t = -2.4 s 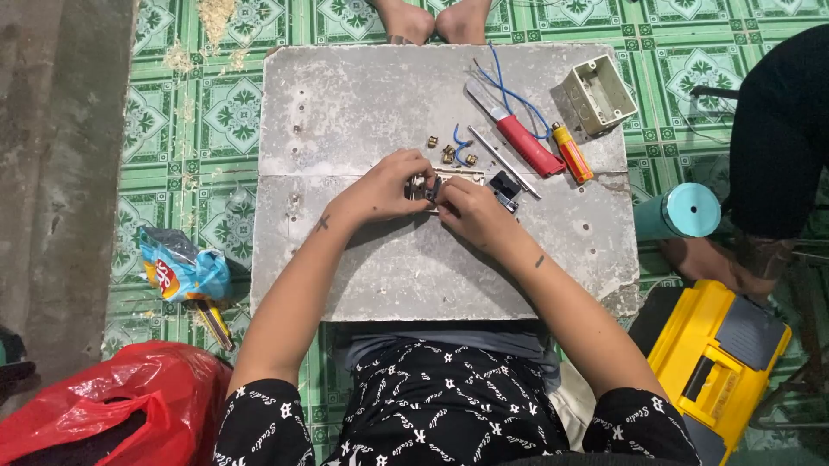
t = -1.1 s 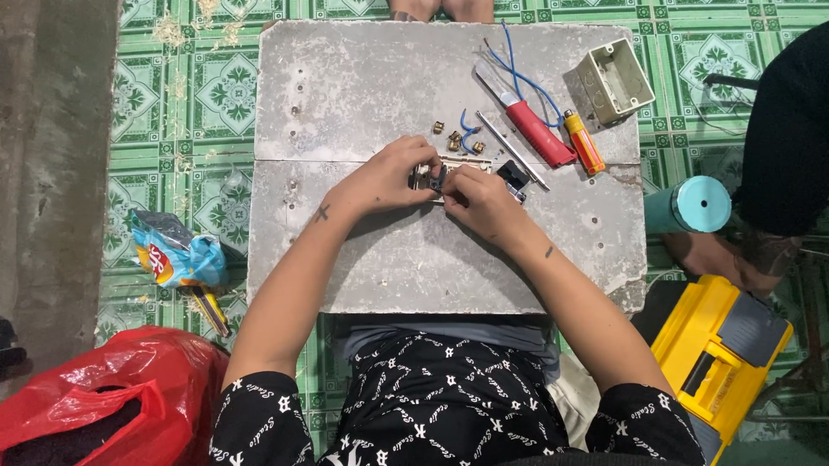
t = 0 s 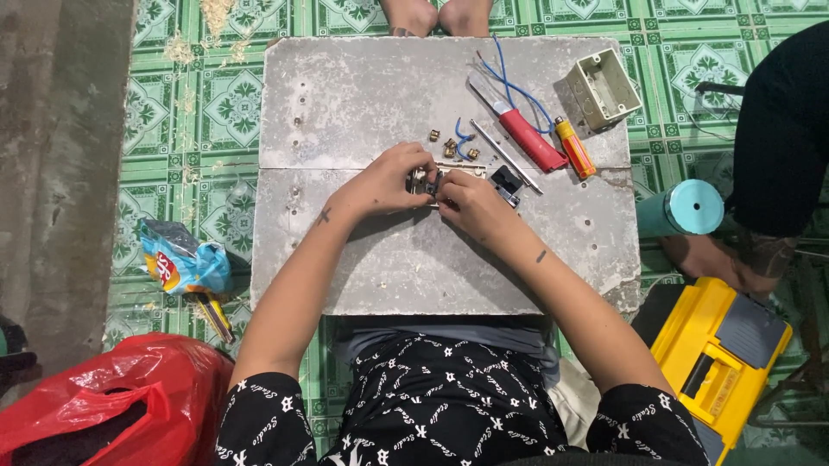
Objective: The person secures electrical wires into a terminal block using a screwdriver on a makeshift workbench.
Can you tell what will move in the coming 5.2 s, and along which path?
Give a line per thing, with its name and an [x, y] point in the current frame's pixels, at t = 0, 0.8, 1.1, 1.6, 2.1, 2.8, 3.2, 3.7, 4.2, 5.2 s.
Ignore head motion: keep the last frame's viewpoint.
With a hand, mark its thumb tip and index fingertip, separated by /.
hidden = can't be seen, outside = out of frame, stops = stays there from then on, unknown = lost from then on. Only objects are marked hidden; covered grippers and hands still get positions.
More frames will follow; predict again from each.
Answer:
right hand: [440, 209]/[445, 204] [442, 212]/[445, 204] [441, 208]/[444, 202] [445, 201]/[443, 194] [447, 200]/[445, 192] [463, 182]/[460, 178] [457, 193]/[455, 189] [449, 204]/[448, 198] stops

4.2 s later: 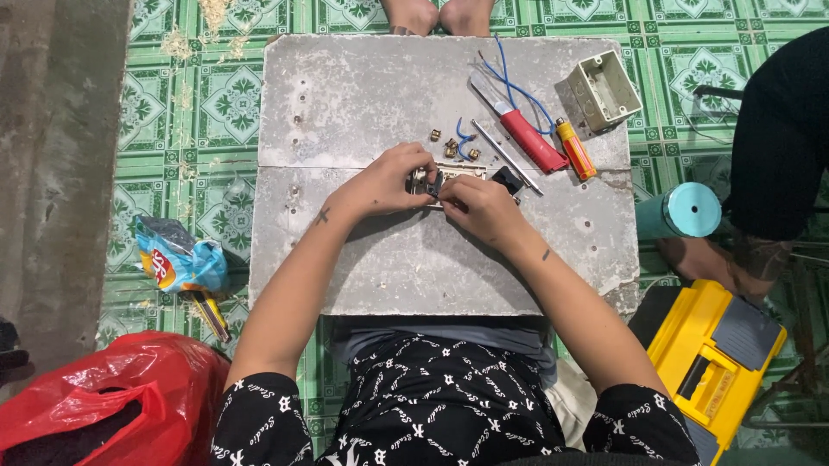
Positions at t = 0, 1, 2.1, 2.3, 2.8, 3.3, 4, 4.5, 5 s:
silver metal screwdriver: [506, 157] [506, 157] [506, 157] [506, 157] [506, 157] [506, 157] [500, 154] [508, 143] [517, 139]
left hand: [427, 204]/[424, 183] [427, 204]/[424, 183] [428, 204]/[427, 182] [431, 202]/[431, 179] [435, 194]/[437, 181] [435, 188]/[440, 181] stops
right hand: [447, 205]/[446, 199] [446, 207]/[445, 202] [446, 197]/[448, 192] [445, 195]/[446, 192] [449, 193]/[448, 189] [470, 179]/[459, 174] [516, 165]/[519, 164] [518, 156]/[523, 152] [543, 165]/[510, 139]

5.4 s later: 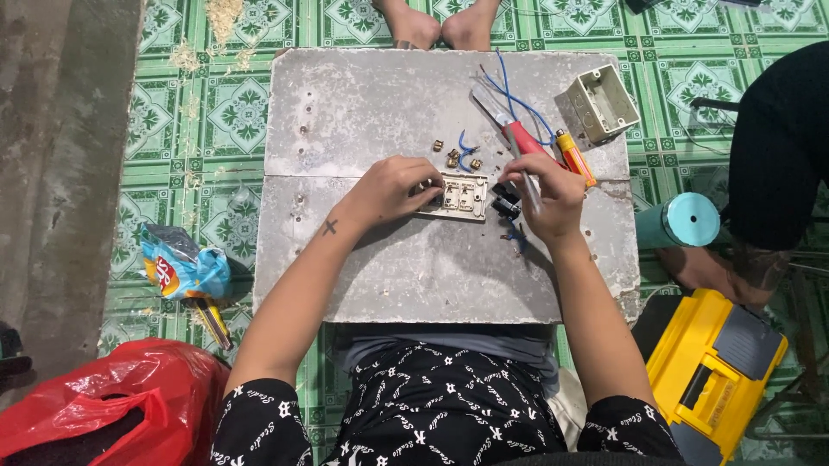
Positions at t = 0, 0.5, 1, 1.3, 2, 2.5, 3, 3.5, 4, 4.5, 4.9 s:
silver metal screwdriver: [522, 168] [523, 158] [529, 150] [525, 162] [506, 177] [504, 178] [500, 183] [505, 180] [525, 173] [518, 174] [509, 177]
left hand: [436, 190]/[438, 185] [434, 191]/[435, 185] [433, 190]/[436, 185] [433, 189]/[436, 184] [435, 190]/[438, 186] [435, 190]/[438, 185] [436, 190]/[437, 187] [437, 191]/[437, 184] [434, 194]/[436, 186] [444, 206]/[445, 202] [454, 207]/[451, 204]
right hand: [506, 171]/[506, 169] [515, 156]/[505, 163] [530, 143]/[515, 150] [526, 159]/[510, 162] [505, 177]/[494, 180] [498, 179]/[489, 179] [486, 184]/[482, 183] [496, 180]/[487, 181] [523, 167]/[507, 172] [516, 171]/[502, 173] [505, 172]/[495, 176]

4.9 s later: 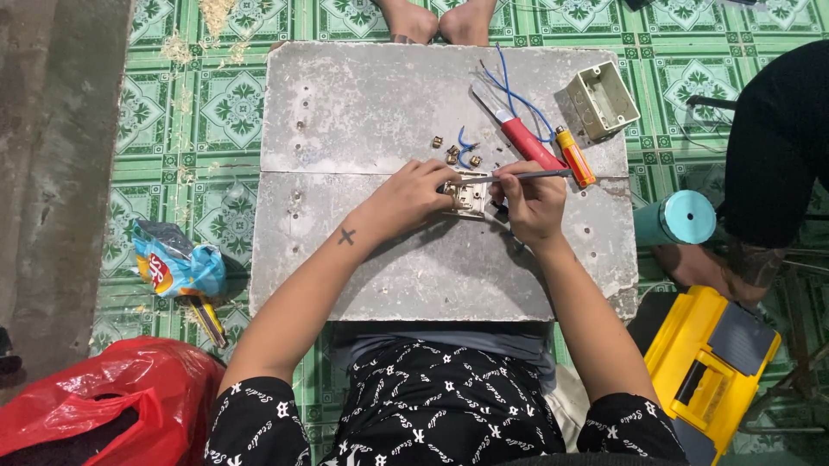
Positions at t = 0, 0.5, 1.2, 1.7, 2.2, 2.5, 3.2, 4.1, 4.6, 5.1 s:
left hand: [453, 207]/[451, 204] [454, 206]/[458, 209] [453, 205]/[450, 207] [451, 205]/[456, 196] [456, 205]/[449, 193] [438, 169]/[435, 158] [423, 162]/[422, 150] [446, 178]/[448, 176] [447, 178]/[446, 178] [450, 187]/[449, 175]
right hand: [505, 172]/[495, 176] [502, 175]/[493, 178] [519, 176]/[503, 179] [515, 176]/[502, 179] [521, 172]/[507, 175] [523, 171]/[509, 176] [514, 175]/[501, 179] stops

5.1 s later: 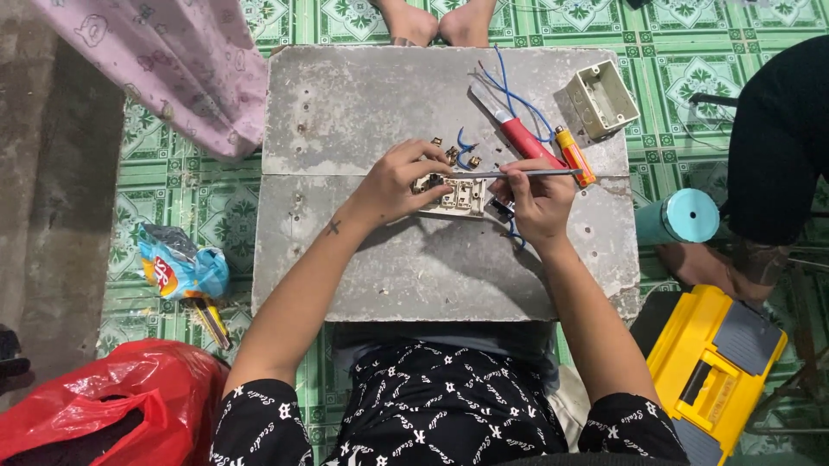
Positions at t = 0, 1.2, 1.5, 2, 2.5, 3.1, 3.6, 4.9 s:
silver metal screwdriver: [516, 173] [456, 172] [460, 173] stops
left hand: [450, 187]/[448, 175] [433, 215]/[441, 181] stops
right hand: [515, 170]/[501, 171] [447, 177]/[449, 177] [453, 178]/[454, 178] [452, 177]/[449, 178] [446, 177]/[451, 181] [450, 175]/[449, 176] stops

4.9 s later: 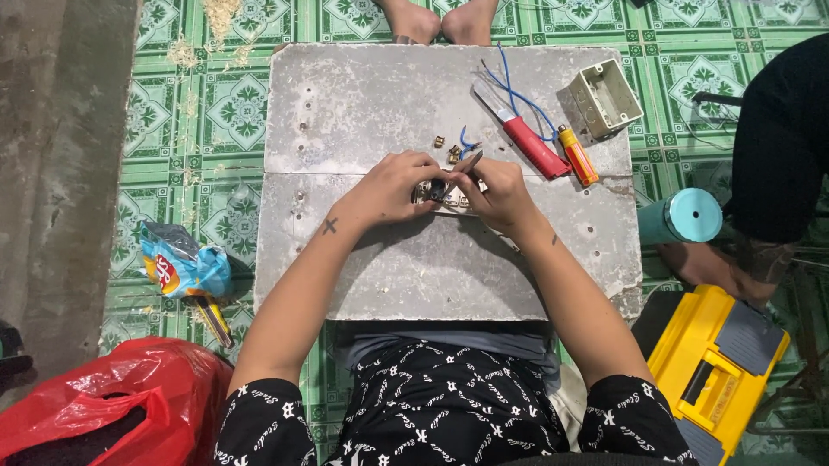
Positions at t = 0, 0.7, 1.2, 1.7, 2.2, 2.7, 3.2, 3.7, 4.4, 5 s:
silver metal screwdriver: [464, 167] [461, 168] [463, 165] [463, 158] [467, 164] [474, 163] [475, 164] [476, 164] [474, 167] [489, 159]
right hand: [457, 171]/[455, 175] [452, 174]/[452, 177] [447, 175]/[450, 179] [457, 162]/[448, 151] [451, 170]/[459, 171] [467, 157]/[470, 161] [469, 157]/[472, 161] [469, 159]/[473, 163] [464, 163]/[468, 168] [481, 157]/[484, 160]

